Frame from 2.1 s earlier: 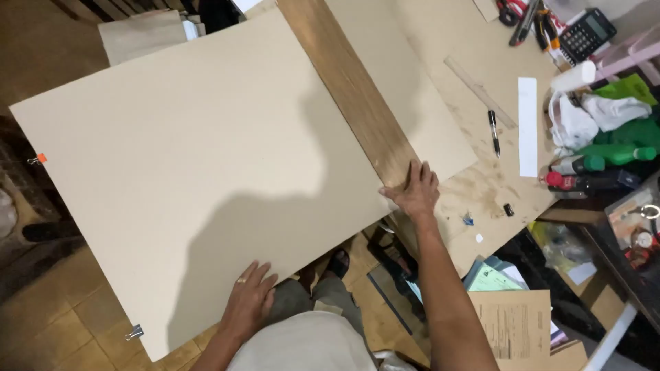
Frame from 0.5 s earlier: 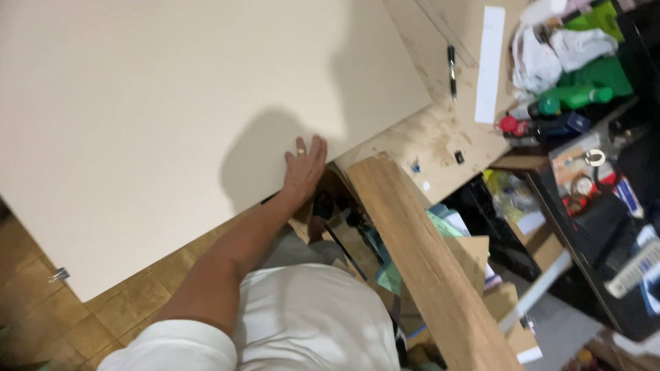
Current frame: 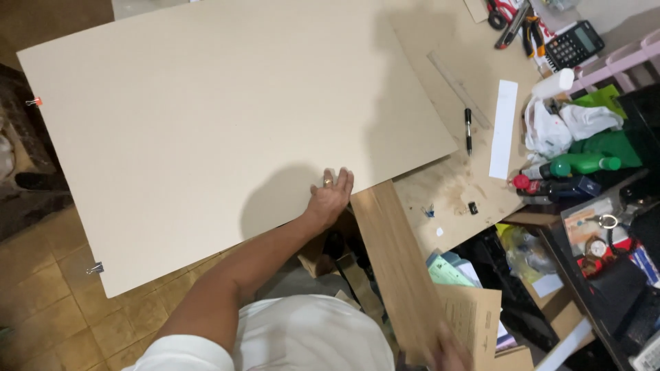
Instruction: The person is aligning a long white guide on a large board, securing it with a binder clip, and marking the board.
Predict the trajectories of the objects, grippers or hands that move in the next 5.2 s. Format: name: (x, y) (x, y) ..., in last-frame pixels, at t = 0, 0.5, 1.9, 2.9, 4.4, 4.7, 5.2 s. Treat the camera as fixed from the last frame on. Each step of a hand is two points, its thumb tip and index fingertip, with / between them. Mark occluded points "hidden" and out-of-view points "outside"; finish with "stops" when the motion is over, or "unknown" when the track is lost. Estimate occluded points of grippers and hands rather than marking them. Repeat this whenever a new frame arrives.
large beige board: (227, 124) (239, 114) (247, 86) (240, 100) (259, 90) (269, 91) (262, 88)
left hand: (331, 200)/(347, 172) (338, 191)/(350, 174) (227, 212)/(251, 180) (236, 216)/(255, 189) (271, 199)/(287, 185) (268, 205)/(284, 189) (268, 206)/(283, 187)
right hand: (440, 320)/(439, 319) (364, 180)/(366, 167) (420, 127)/(419, 135) (352, 177)/(376, 152) (366, 167)/(392, 146) (366, 163)/(391, 143) (369, 157)/(391, 136)

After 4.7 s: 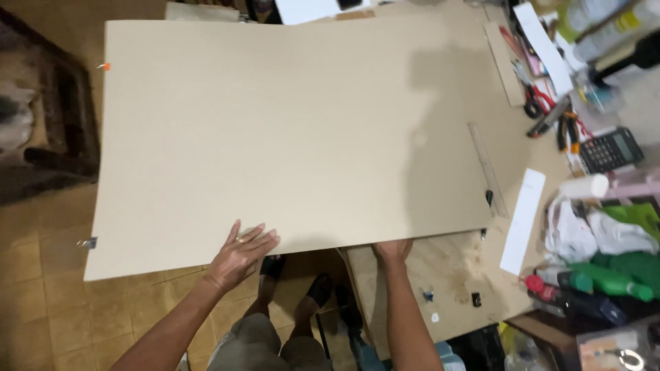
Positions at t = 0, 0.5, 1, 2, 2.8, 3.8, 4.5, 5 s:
large beige board: (289, 136) (283, 131) (286, 138) (304, 172) (306, 176) (306, 169) (297, 134) (289, 116)
left hand: (258, 252)/(279, 240) (258, 252)/(279, 237) (258, 254)/(278, 239) (248, 256)/(274, 239) (249, 252)/(273, 238) (309, 259)/(335, 233) (383, 193)/(385, 172) (392, 70)/(381, 46)
right hand: (372, 227)/(402, 212) (376, 222)/(404, 206) (375, 203)/(402, 188) (374, 233)/(418, 225) (376, 240)/(415, 233) (386, 252)/(410, 248) (400, 239)/(425, 234) (401, 225)/(426, 216)

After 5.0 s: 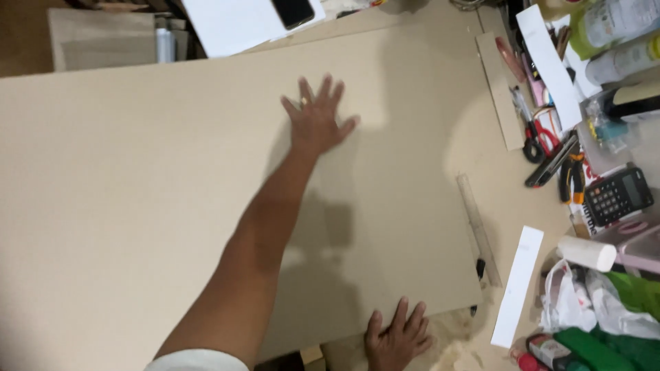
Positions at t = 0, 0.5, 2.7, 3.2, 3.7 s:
large beige board: (227, 196) (293, 175) (218, 239) (261, 226) (254, 241)
left hand: (356, 119)/(340, 83) (349, 86)/(323, 27) (283, 309)/(292, 287) (285, 308)/(286, 286) (318, 322)/(323, 296)

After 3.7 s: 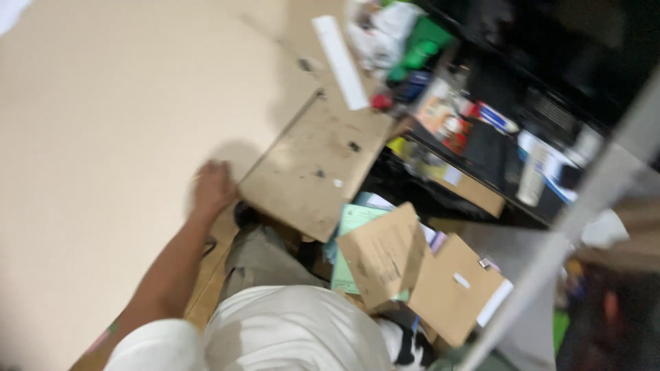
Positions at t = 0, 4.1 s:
large beige board: (119, 144) (172, 128)
black binder clip: (354, 146) (348, 131)

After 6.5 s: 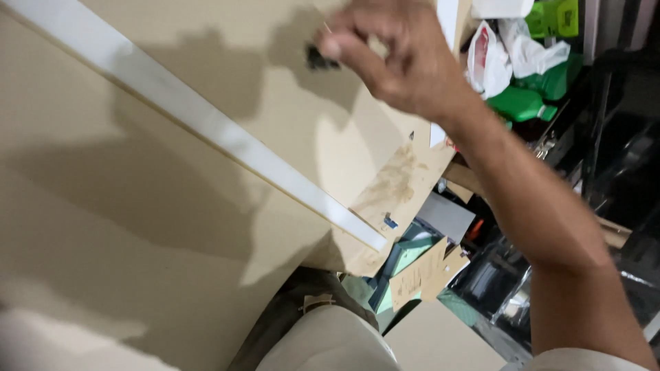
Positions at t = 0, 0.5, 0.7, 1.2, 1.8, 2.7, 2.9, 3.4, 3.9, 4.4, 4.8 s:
large beige board: hidden (177, 181) (237, 196) (206, 206) (189, 200) (221, 219) stops
long white guide strip: hidden (256, 146) (332, 176) (336, 156) (335, 154) (355, 184) (362, 204) (391, 287) (394, 269) stops
black binder clip: (321, 57) (369, 116) (376, 99) (292, 1) (286, 17) (286, 23) stops
right hand: (325, 43)/(322, 37) (377, 101)/(372, 108) (380, 82)/(376, 92) outside outside (420, 182)/(416, 177) (428, 190)/(424, 184) outside outside stops

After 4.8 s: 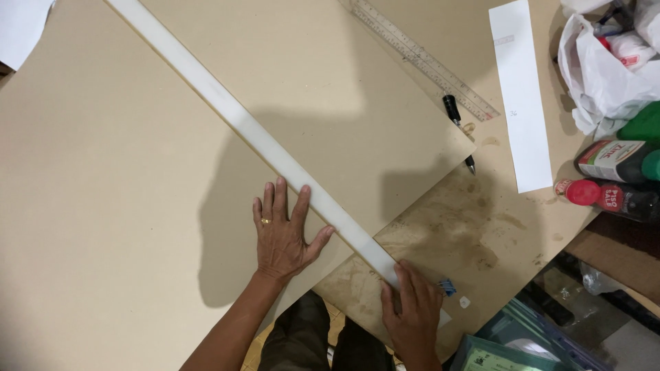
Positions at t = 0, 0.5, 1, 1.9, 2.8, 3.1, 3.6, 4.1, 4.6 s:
large beige board: (175, 165) (175, 165) (175, 165) (175, 165) (167, 183) (159, 181) (159, 176) (160, 160) (161, 157)
long white guide strip: (260, 142) (278, 160) (280, 168) (280, 168) (279, 167) (269, 159) (263, 152) stops
blue binder clip: (447, 286) (447, 286) (440, 307) (361, 296) hidden hidden (347, 258) stops
left hand: (332, 229)/(307, 188) (330, 229)/(306, 187) (396, 309)/(386, 274) (335, 281)/(332, 249) (352, 271)/(364, 230) (352, 265)/(361, 232) (343, 268)/(355, 221) (342, 262)/(353, 224) (342, 263)/(357, 226)
right hand: (384, 284)/(396, 267) (434, 312)/(447, 297) (455, 307)/(447, 302) (367, 309)/(362, 323) (358, 268)/(343, 279) (356, 266)/(339, 266) (351, 265)/(348, 289) stops

